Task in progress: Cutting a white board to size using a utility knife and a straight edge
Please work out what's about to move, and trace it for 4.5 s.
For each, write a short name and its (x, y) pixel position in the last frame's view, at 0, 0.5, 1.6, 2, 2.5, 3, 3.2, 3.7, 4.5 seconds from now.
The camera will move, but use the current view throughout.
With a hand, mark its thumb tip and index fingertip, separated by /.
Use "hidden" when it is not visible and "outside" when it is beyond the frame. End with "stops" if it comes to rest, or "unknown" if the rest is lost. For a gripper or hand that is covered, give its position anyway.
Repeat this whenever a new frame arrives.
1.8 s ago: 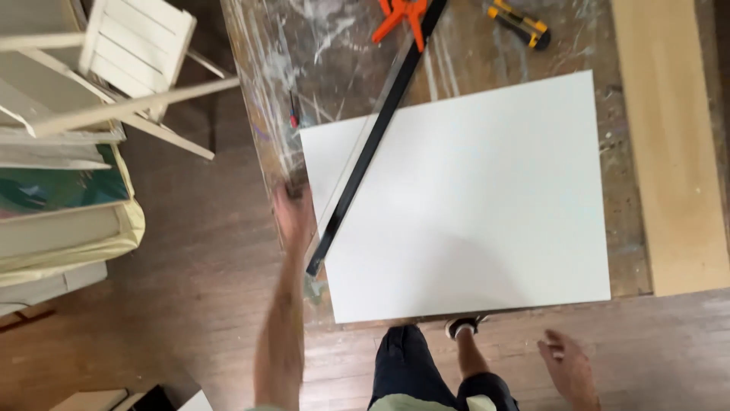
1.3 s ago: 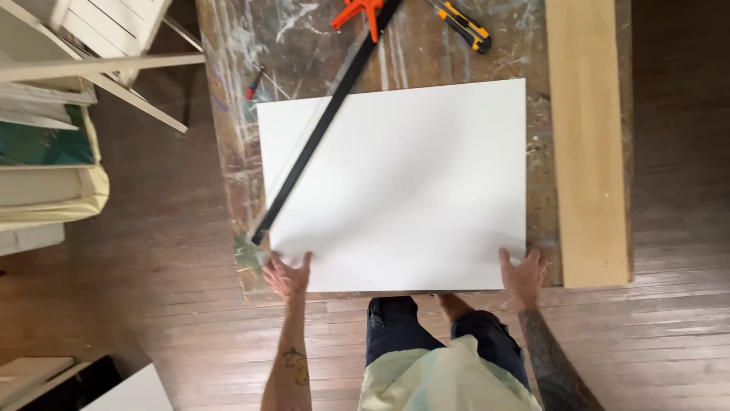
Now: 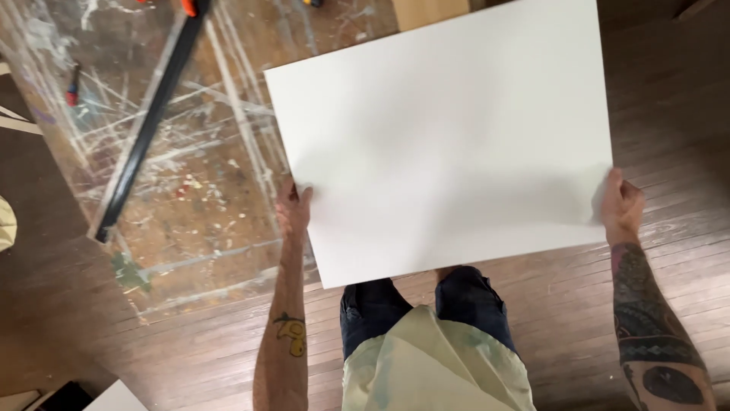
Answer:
white rectangular board: (447, 139) (455, 123) (461, 119) stops
long black and metal straight edge: (154, 100) (154, 100) (154, 100) (154, 100) (154, 100) (154, 100) (154, 100) (179, 73) (388, 126)
left hand: (311, 191)/(296, 176) (330, 192)/(306, 175) (340, 191)/(311, 179) (349, 191)/(316, 176) (350, 192)/(320, 177) (250, 164)/(205, 148) (199, 142)/(150, 118) (178, 141)/(146, 113) (403, 119)/(377, 117)
right hand: (616, 170)/(605, 198) (617, 140)/(622, 167) (627, 147)/(639, 170) (631, 150)/(645, 170) (628, 149)/(636, 171) (658, 185)/(646, 189) (630, 221)/(615, 236) (586, 228)/(571, 236) (492, 296)/(484, 293)

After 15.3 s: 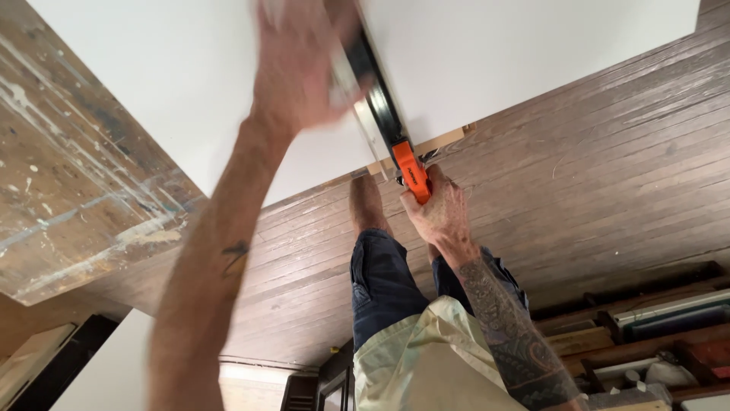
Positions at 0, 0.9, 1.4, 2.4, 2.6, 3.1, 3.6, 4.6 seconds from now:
long black and metal straight edge: (348, 29) (345, 22) (346, 24) (351, 24) (350, 19) (353, 24) (353, 25) outside
right hand: (409, 192)/(421, 185) (412, 194)/(427, 188) (414, 195)/(429, 189) (413, 193)/(428, 188) (414, 193)/(427, 187) (410, 188)/(423, 185) (410, 193)/(420, 185) (390, 204)/(412, 194)

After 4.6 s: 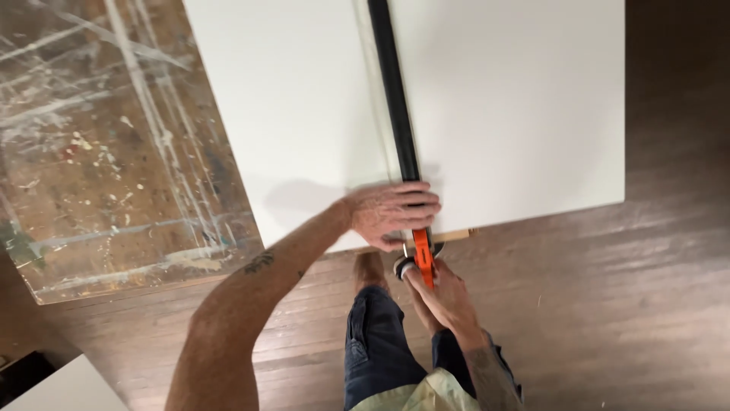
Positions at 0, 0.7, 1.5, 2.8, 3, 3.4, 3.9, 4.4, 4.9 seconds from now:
long black and metal straight edge: (384, 57) outside outside outside outside (381, 5) (389, 26) (393, 31) (399, 35)
yellow and black utility knife: hidden outside (446, 13) (432, 48) (431, 50) (426, 52) (428, 50) (435, 37) outside
left hand: (403, 248)/(433, 220) outside (355, 10)/outside (376, 20)/outside (376, 19)/outside (378, 29)/outside (392, 82)/outside (398, 84)/outside (386, 58)/outside
right hand: (408, 272)/(423, 271) (329, 105)/(338, 101) (398, 26)/outside (397, 54)/(414, 39) (397, 55)/(414, 41) (397, 57)/(410, 47) (403, 59)/(415, 47) (408, 50)/(424, 36) outside

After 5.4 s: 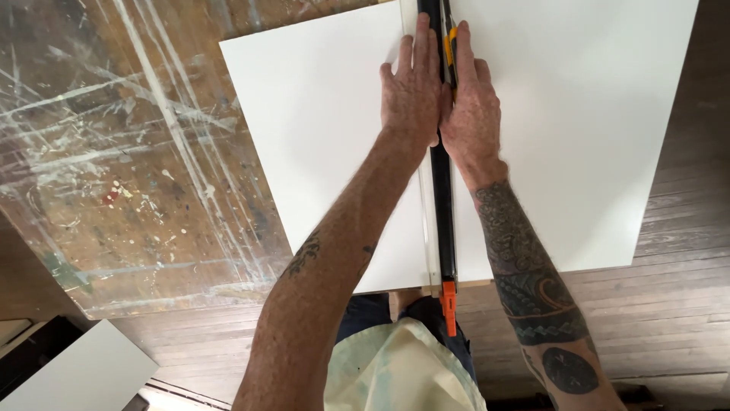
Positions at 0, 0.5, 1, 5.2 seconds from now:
long black and metal straight edge: (437, 103) (440, 124) (438, 126) (430, 129)
yellow and black utility knife: (451, 46) (447, 55) (446, 62) (492, 214)
left hand: (443, 95)/(432, 33) (430, 141)/(435, 41) (428, 136)/(432, 53) (422, 144)/(421, 55)
right hand: (452, 83)/(469, 27) (439, 85)/(458, 32) (448, 92)/(455, 42) (481, 233)/(502, 198)

